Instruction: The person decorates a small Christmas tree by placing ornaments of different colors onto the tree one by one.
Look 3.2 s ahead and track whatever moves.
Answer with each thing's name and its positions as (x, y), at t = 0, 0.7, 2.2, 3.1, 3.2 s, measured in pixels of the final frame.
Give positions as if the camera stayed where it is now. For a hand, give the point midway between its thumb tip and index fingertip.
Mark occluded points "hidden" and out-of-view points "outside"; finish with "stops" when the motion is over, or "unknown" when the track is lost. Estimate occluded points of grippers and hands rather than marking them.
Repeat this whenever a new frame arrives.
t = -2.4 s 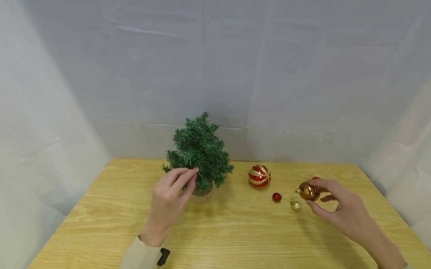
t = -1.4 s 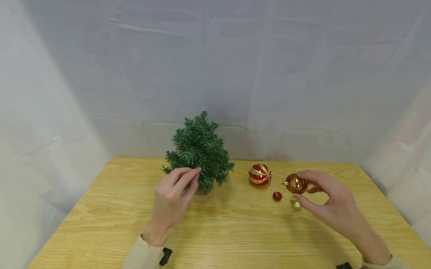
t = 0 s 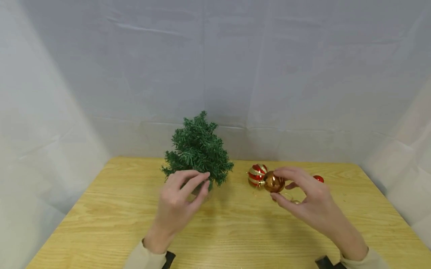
shiny bronze ball ornament: (274, 182) (263, 188) (266, 205) (227, 192) (232, 191)
left hand: (204, 177) (239, 199) (232, 198) (218, 182) (216, 179)
right hand: (265, 184) (255, 191) (242, 202) (232, 185) (230, 180)

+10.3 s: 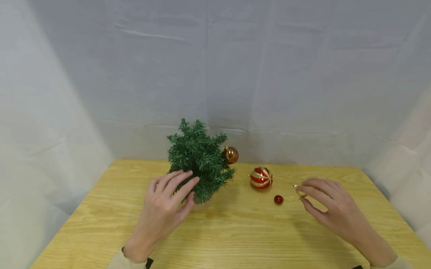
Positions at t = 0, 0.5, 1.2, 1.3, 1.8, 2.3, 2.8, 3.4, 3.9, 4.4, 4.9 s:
small gold ball ornament: (302, 191) (296, 190) (280, 196) (277, 196) (267, 198) (264, 201) (263, 203) (273, 208) (276, 216) (258, 218) (240, 220)
left hand: (191, 184) (193, 184) (214, 193) (215, 192) (233, 198) (237, 199) (239, 202) (237, 205) (238, 209) (236, 211) (230, 208)
right hand: (290, 193) (286, 193) (271, 199) (267, 199) (258, 201) (256, 205) (255, 206) (261, 210) (252, 214) (252, 213) (248, 207)

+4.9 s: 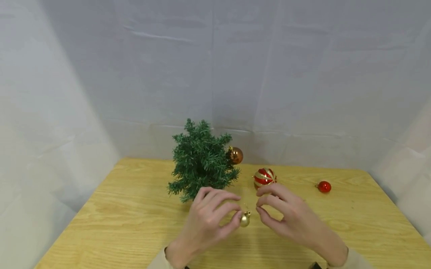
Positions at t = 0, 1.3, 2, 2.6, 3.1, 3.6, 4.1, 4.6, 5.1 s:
small gold ball ornament: (244, 220) (227, 192) (226, 193) (226, 193) (226, 198) stops
left hand: (234, 208) (213, 183) (212, 190) (213, 188) (213, 189) (194, 182) (187, 181) (188, 184) (189, 187)
right hand: (252, 207) (225, 175) (225, 189) (226, 187) (227, 187) (244, 187) (264, 183) (263, 181) (258, 184)

